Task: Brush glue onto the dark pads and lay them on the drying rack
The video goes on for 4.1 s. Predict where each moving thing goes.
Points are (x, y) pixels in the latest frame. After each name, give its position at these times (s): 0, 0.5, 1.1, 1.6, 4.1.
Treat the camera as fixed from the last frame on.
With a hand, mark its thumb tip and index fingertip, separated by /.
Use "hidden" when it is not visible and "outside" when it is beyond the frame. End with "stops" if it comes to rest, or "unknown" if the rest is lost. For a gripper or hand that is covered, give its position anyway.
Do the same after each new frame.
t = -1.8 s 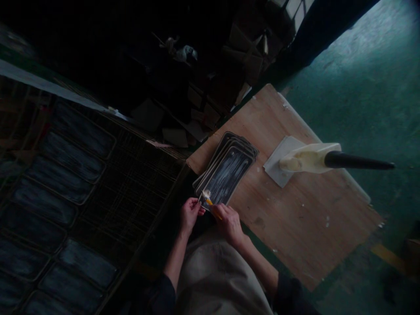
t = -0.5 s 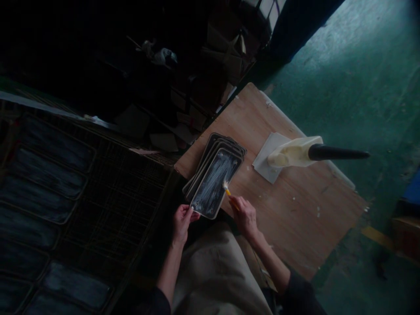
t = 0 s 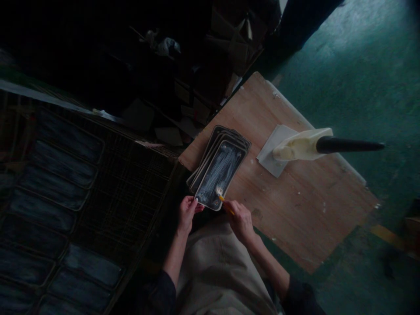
yellow-handled glue brush: (225, 202) (236, 197) (227, 179) (239, 163) (209, 218)
dark rectangular pad: (220, 177) (221, 175) (220, 174) (218, 175) (103, 240)
right hand: (226, 206)/(223, 204) (238, 200)/(236, 198) (231, 179)/(229, 177) (240, 168)/(239, 163) (209, 226)/(217, 213)

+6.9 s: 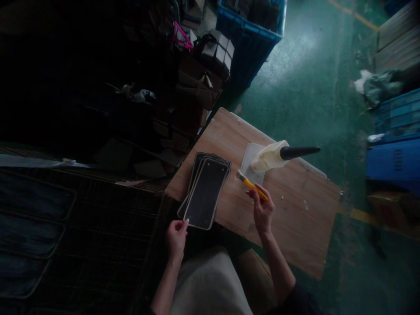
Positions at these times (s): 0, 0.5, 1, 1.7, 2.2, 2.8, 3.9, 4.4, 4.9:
yellow-handled glue brush: (252, 186) (227, 179) (207, 234) (209, 203) (216, 175) (197, 212) (207, 227) (227, 179) (219, 173)
right hand: (255, 192)/(255, 186) (229, 186)/(226, 180) (213, 239)/(208, 235) (211, 209)/(209, 206) (218, 179)/(215, 175) (202, 212)/(198, 209) (214, 231)/(210, 227) (229, 186)/(226, 182) (222, 177)/(219, 173)

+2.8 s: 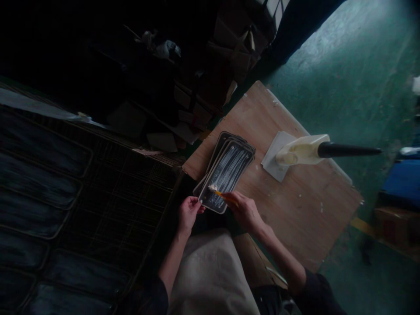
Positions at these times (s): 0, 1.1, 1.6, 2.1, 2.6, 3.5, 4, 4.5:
yellow-handled glue brush: (222, 196) (229, 213) (259, 167) (251, 159) (235, 203) hidden hidden (222, 215)
dark rectangular pad: (224, 177) (225, 175) (223, 178) (222, 177) (226, 176) (216, 207) (90, 249) (104, 240)
left hand: (203, 200)/(199, 200) (202, 201)/(199, 200) (203, 200)/(200, 199) (205, 200)/(201, 198) (205, 201)/(201, 199) (186, 245)/(190, 227) (89, 303)/(88, 295) (123, 271)/(121, 273)
right hand: (228, 197)/(223, 193) (237, 219)/(232, 213) (260, 175)/(257, 170) (255, 164)/(251, 159) (242, 212)/(236, 206) unknown

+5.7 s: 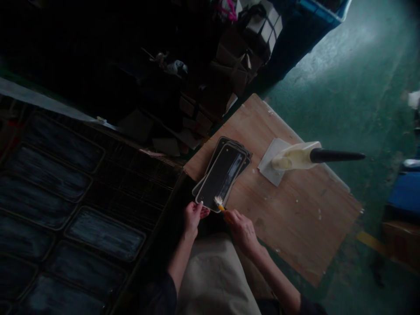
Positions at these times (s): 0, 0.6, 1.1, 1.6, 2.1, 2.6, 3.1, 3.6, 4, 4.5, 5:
yellow-handled glue brush: (224, 211) (246, 164) (217, 205) (237, 168) (221, 186) (215, 192) (223, 192) (216, 204) (219, 210) (236, 199) (247, 175)
right hand: (227, 218)/(224, 214) (250, 169)/(247, 164) (221, 211)/(217, 208) (241, 170)/(239, 167) (226, 188)/(222, 186) (218, 198)/(213, 194) (226, 198)/(224, 193) (224, 204)/(223, 201) (224, 215)/(221, 210) (241, 205)/(239, 200) (253, 179)/(251, 175)

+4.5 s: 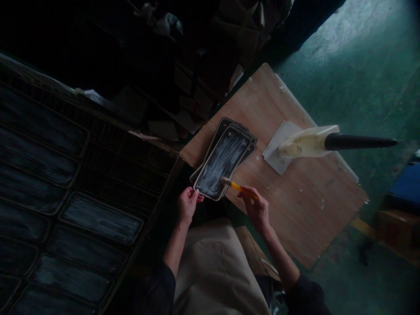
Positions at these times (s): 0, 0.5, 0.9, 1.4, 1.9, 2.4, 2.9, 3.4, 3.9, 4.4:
yellow-handled glue brush: (238, 188) (252, 162) (240, 173) (252, 144) (241, 166) (280, 193) (240, 176) (225, 185) (219, 186) (233, 185)
dark rectangular pad: (222, 164) (222, 165) (221, 166) (221, 166) (223, 166) (225, 171) (168, 193) (99, 197) (111, 192) (116, 192)
left hand: (199, 189)/(199, 192) (201, 189)/(200, 191) (203, 188)/(200, 190) (203, 188)/(200, 189) (204, 188)/(200, 189) (203, 196)/(203, 190) (151, 232)/(160, 217) (84, 255)/(90, 244) (132, 220)/(129, 219) (140, 217)/(138, 218)
right hand: (243, 195)/(241, 190) (258, 167)/(257, 162) (247, 176)/(244, 172) (254, 156)/(250, 150) (245, 177)/(241, 172) (279, 201)/(281, 189) (236, 203)/(234, 185) (220, 205)/(221, 187) (213, 208)/(218, 189) (228, 204)/(227, 190)

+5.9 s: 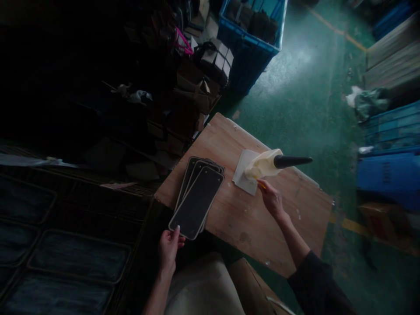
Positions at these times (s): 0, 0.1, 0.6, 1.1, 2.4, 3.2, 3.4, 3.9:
yellow-handled glue brush: (261, 185) (261, 186) (270, 186) (268, 190) (226, 191) (209, 209) (198, 241) (212, 183)
right hand: (259, 185)/(257, 180) (260, 189)/(258, 184) (277, 185)/(276, 184) (276, 193)/(276, 194) (228, 201)/(227, 193) (211, 219)/(208, 213) (203, 246)/(199, 241) (212, 191)/(211, 186)

